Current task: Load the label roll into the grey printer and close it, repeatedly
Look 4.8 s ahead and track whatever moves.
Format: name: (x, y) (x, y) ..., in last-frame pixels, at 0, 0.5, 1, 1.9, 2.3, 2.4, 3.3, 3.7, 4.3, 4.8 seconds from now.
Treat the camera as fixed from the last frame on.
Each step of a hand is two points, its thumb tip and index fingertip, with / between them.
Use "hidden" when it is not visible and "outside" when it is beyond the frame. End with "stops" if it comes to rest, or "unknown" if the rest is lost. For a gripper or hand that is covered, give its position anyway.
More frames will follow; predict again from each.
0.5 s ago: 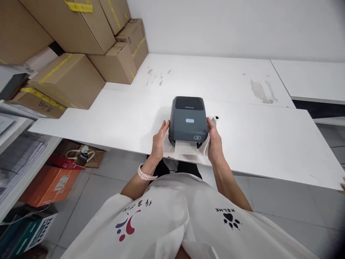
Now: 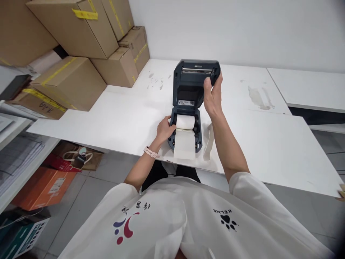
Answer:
large white label roll: (185, 122) (185, 122) (195, 117) (209, 111) stops
small white label roll: (213, 125) (213, 125) (213, 125) (213, 125) (213, 125) (219, 122) (184, 125) stops
left hand: (174, 126)/(172, 117) (174, 126)/(173, 118) (173, 127)/(173, 117) (173, 127)/(173, 118) (173, 126)/(173, 118) (173, 126)/(173, 118) (177, 126)/(174, 115) (178, 126)/(175, 116) (180, 138)/(173, 127) (180, 148)/(169, 133)
right hand: (207, 81)/(214, 64) (183, 115)/(185, 102) (195, 129)/(187, 110) (215, 120)/(214, 106) (212, 131)/(209, 125) (213, 127)/(208, 121) (183, 146)/(179, 137) (175, 154)/(174, 140) (179, 153)/(178, 143) (240, 39)/(209, 51)

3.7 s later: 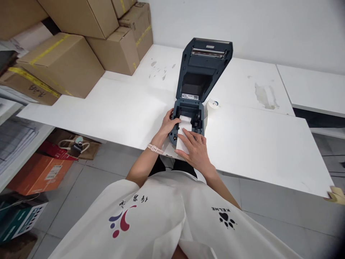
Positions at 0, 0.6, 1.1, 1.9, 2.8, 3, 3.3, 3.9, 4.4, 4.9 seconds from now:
grey label printer: (191, 100) (192, 100) (192, 103) (191, 121) (190, 122) (190, 122) (190, 122) (190, 122) (191, 104) (192, 102)
left hand: (180, 120)/(178, 109) (182, 133)/(174, 121) (181, 143)/(170, 127) (183, 130)/(175, 118) (190, 155)/(187, 166) (182, 150)/(180, 164) (183, 146)/(183, 156) (159, 130)/(164, 140) (181, 119)/(177, 106) (174, 121)/(173, 104)
right hand: (176, 150)/(176, 134) (180, 148)/(179, 138) (264, 22)/(224, 36) (197, 133)/(207, 125) (198, 135)/(193, 129) (197, 135)/(191, 130) (195, 134)/(190, 131) (193, 141)/(195, 126) (223, 49)/(224, 32) (185, 121)/(181, 120)

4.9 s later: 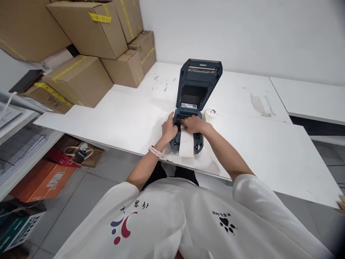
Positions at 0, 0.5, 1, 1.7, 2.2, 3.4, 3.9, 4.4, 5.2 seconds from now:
grey label printer: (190, 110) (190, 109) (191, 109) (190, 108) (190, 109) (190, 109) (189, 127) stops
large white label roll: (210, 115) (210, 115) (210, 115) (189, 117) (185, 122) stops
small white label roll: (186, 127) (223, 130) (216, 128) stops
left hand: (175, 128)/(174, 112) (174, 128)/(173, 112) (175, 128)/(174, 112) (175, 128)/(173, 112) (175, 128)/(173, 113) (182, 145)/(171, 131) (167, 136)/(164, 128) (180, 137)/(175, 128) (181, 152)/(175, 160)
right hand: (184, 128)/(181, 126) (222, 134)/(218, 128) (219, 124)/(221, 110) (188, 125)/(185, 111) (182, 129)/(180, 117) (226, 76)/(223, 62) (202, 130)/(202, 118) (196, 137)/(201, 128) (193, 134)/(208, 120)

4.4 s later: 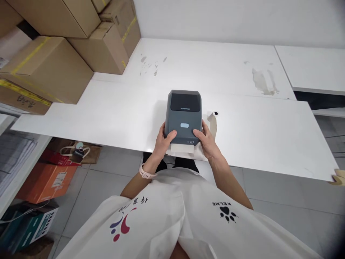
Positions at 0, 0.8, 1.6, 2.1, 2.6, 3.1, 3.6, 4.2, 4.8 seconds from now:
grey label printer: (184, 118) (183, 117) (183, 119) (184, 103) (184, 97) stops
large white label roll: (182, 113) (182, 113) (182, 113) (182, 113) (182, 113) (182, 114) (221, 90) (209, 99) (209, 99)
small white label roll: (214, 115) (214, 115) (214, 115) (214, 115) (214, 115) (214, 115) (214, 115) (214, 115) (206, 114)
left hand: (175, 130)/(169, 119) (178, 145)/(172, 155) (160, 134)/(165, 124) (171, 112)/(167, 103) (169, 117)/(169, 109) stops
right hand: (193, 128)/(198, 116) (189, 125)/(205, 106) (208, 127)/(207, 115) (214, 72)/(228, 39) (187, 82)/(189, 64) (185, 124)/(172, 95) (216, 101)/(215, 72) (220, 110)/(220, 94) (204, 121)/(197, 111)

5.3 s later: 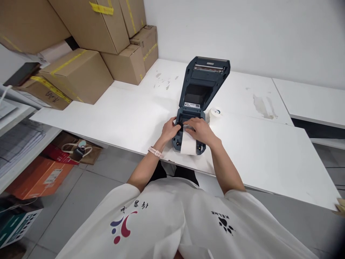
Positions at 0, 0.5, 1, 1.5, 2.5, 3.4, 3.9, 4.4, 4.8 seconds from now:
grey label printer: (193, 109) (194, 108) (194, 108) (194, 108) (193, 128) (192, 128) (192, 127) (194, 116) (193, 109)
left hand: (179, 127)/(178, 119) (185, 126)/(179, 116) (184, 126)/(180, 116) (186, 129)/(179, 119) (184, 134)/(175, 122) (189, 154)/(184, 162) (173, 148)/(174, 157) (180, 126)/(176, 118) (180, 127)/(180, 114)
right hand: (187, 129)/(183, 125) (182, 166)/(183, 143) (190, 148)/(183, 144) (190, 164)/(185, 151) (201, 139)/(197, 134) (202, 140)/(195, 135) (194, 142)/(191, 137) (222, 92)/(224, 74) (197, 116)/(190, 116)

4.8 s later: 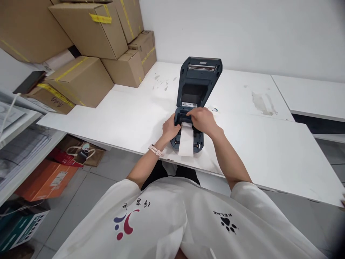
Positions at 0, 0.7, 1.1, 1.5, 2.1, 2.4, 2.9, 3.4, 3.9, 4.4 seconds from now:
large white label roll: (213, 111) (213, 111) (213, 111) (221, 108) (188, 117) (186, 122) stops
small white label roll: (187, 126) (223, 130) (217, 129) stops
left hand: (178, 126)/(177, 113) (175, 126)/(176, 113) (175, 127)/(175, 113) (174, 126)/(174, 113) (174, 126)/(174, 113) (175, 127)/(175, 114) (176, 126)/(176, 114) (176, 126)/(177, 113) (176, 125)/(177, 113) (182, 147)/(172, 132)
right hand: (193, 115)/(187, 115) (222, 135)/(218, 128) (221, 129)/(221, 119) (215, 111)/(212, 107) (184, 125)/(183, 113) (183, 128)/(181, 118) (175, 154)/(175, 140) unknown

